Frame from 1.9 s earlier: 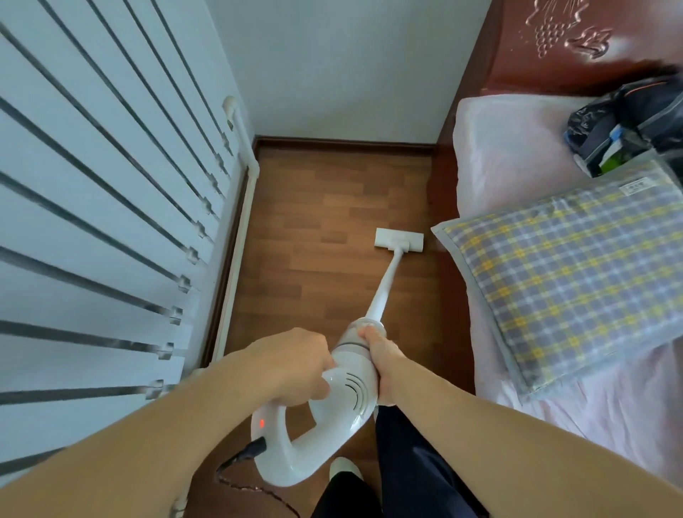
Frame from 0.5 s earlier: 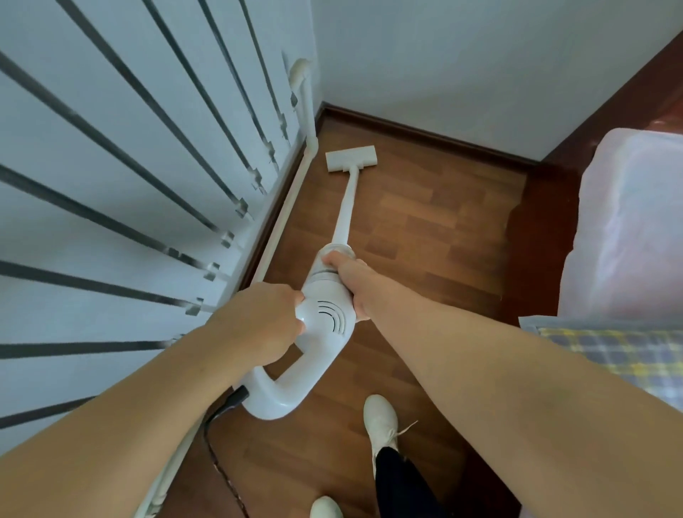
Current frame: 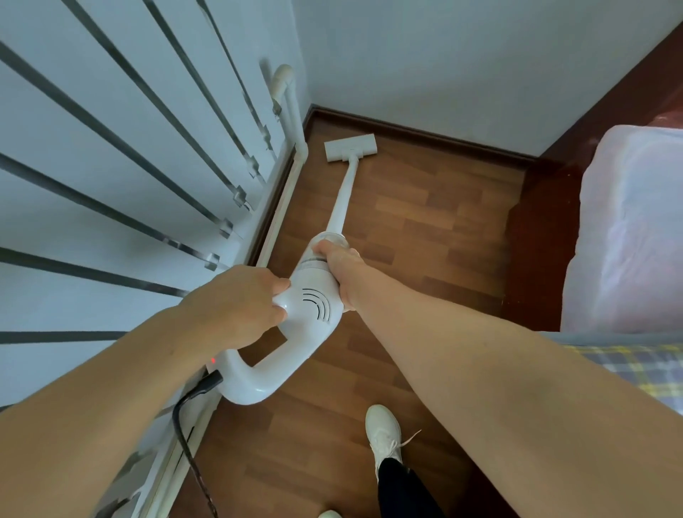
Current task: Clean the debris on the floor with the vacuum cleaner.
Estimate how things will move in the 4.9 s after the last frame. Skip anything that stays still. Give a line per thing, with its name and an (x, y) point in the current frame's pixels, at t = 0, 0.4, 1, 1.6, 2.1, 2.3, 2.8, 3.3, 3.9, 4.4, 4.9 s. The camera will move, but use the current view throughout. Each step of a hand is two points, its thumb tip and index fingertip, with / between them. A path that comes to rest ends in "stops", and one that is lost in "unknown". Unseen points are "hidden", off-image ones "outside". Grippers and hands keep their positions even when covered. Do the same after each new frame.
white corded stick vacuum cleaner: (316, 280) (333, 287) (404, 301) (481, 309) (488, 327) (466, 361) (411, 506) outside outside outside outside
left hand: (286, 293)/(294, 263) (305, 302)/(315, 272) (383, 313)/(387, 303) (464, 316)/(463, 316) (473, 342)/(473, 344) (450, 387)/(446, 382) outside outside outside outside unknown
right hand: (309, 248)/(332, 257) (331, 254)/(351, 263) (404, 268)/(408, 280) (474, 272)/(468, 288) (478, 288)/(470, 302) (461, 317)/(457, 329) (413, 440)/(413, 436) outside outside outside outside

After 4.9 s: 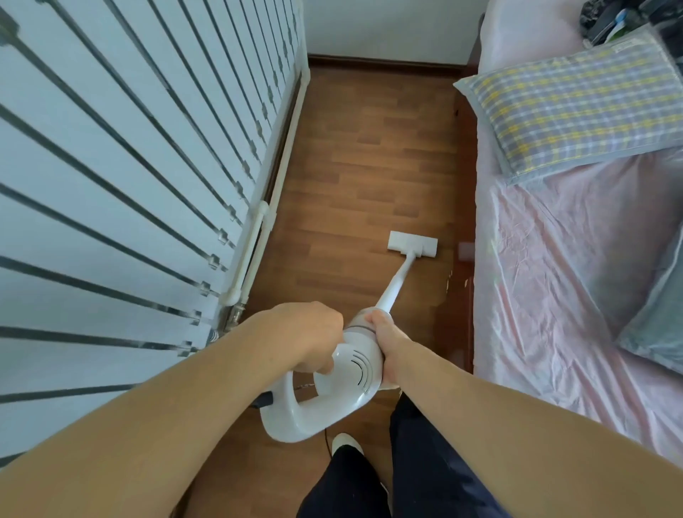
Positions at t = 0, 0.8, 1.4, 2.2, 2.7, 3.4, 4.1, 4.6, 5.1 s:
white corded stick vacuum cleaner: (360, 342) (300, 360) (262, 460) (328, 492) outside outside outside outside outside
left hand: (333, 361)/(338, 350) (266, 380)/(271, 372) (207, 510)/(227, 464) outside outside outside outside outside outside
right hand: (355, 321)/(358, 338) (293, 334)/(307, 347) (266, 416)/(286, 421) (331, 444)/(339, 449) (335, 484)/(343, 487) outside outside outside outside

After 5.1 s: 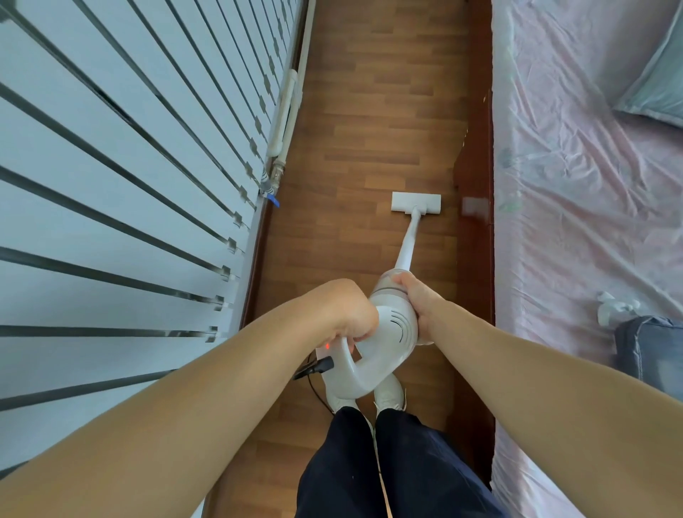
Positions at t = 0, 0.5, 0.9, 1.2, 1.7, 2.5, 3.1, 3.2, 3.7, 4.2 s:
white corded stick vacuum cleaner: (390, 307) (404, 297) (404, 296) (404, 298) (405, 305) (406, 298) (398, 303) (394, 305) (380, 294) (374, 294)
left hand: (352, 333)/(357, 341) (398, 311)/(393, 318) (380, 312)/(393, 320) (375, 316)/(390, 324) (381, 328)/(393, 336) (399, 307)/(408, 336) (363, 318)/(374, 314) (371, 332)/(369, 317) (353, 329)/(343, 287) (332, 327)/(328, 288)
right hand: (384, 280)/(383, 302) (398, 271)/(392, 297) (399, 272)/(395, 297) (400, 277)/(395, 301) (401, 281)/(397, 303) (401, 273)/(397, 295) (391, 276)/(394, 293) (388, 276)/(392, 292) (374, 266)/(374, 283) (367, 268)/(369, 284)

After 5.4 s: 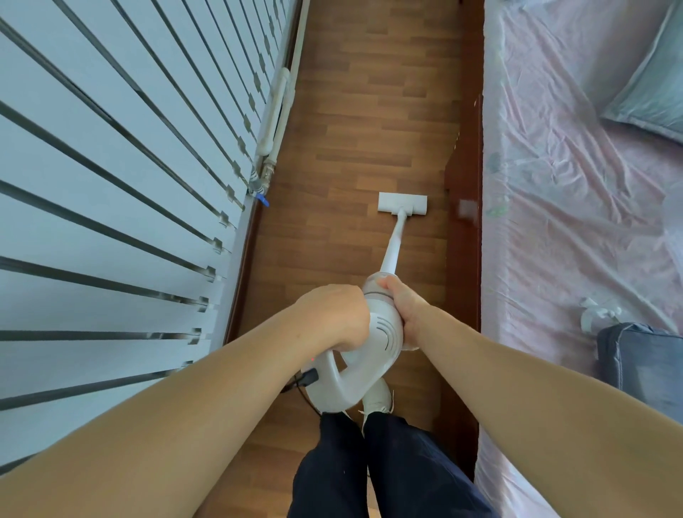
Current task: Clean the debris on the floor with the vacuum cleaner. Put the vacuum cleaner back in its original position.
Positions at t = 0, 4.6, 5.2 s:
right hand: (369, 283)/(368, 305) outside unknown

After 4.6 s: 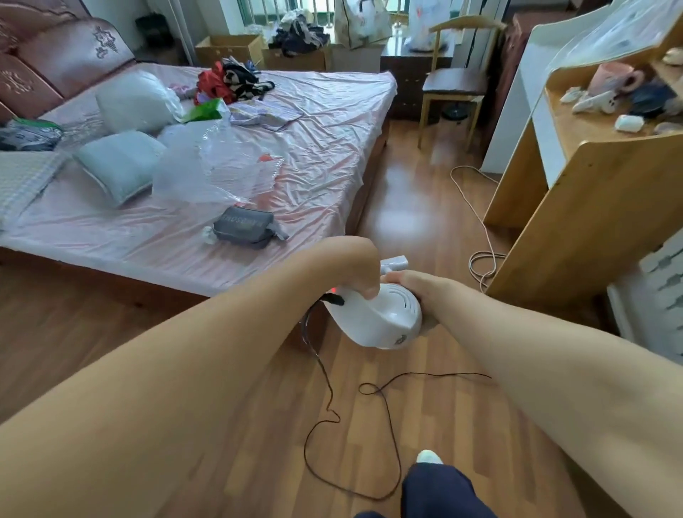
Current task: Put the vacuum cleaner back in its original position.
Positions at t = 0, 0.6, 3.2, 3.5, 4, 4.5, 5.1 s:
white corded stick vacuum cleaner: (386, 312) (413, 183) outside outside outside outside outside
left hand: (363, 285)/(352, 285) (410, 134)/(405, 139) outside outside outside outside outside
right hand: (373, 287)/(377, 300) (406, 173)/(399, 187) outside/(431, 1) outside outside/(461, 1) outside outside

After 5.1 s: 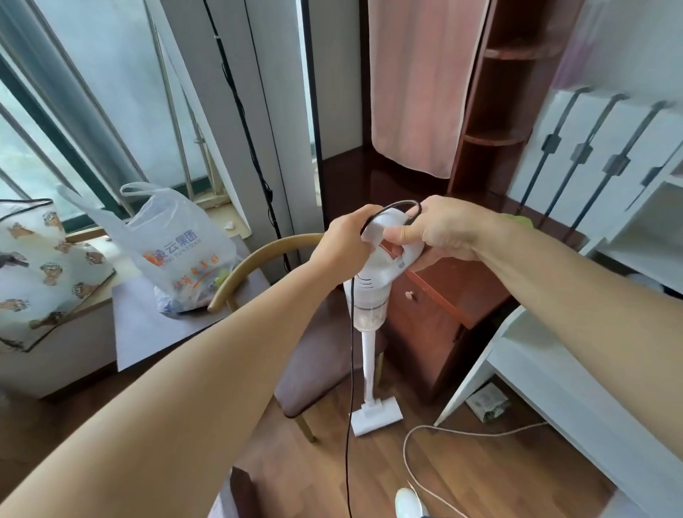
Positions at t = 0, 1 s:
white corded stick vacuum cleaner: (371, 292) (414, 251)
left hand: (373, 233)/(385, 210) (412, 215)/(416, 186)
right hand: (382, 238)/(384, 244) (439, 204)/(443, 207)

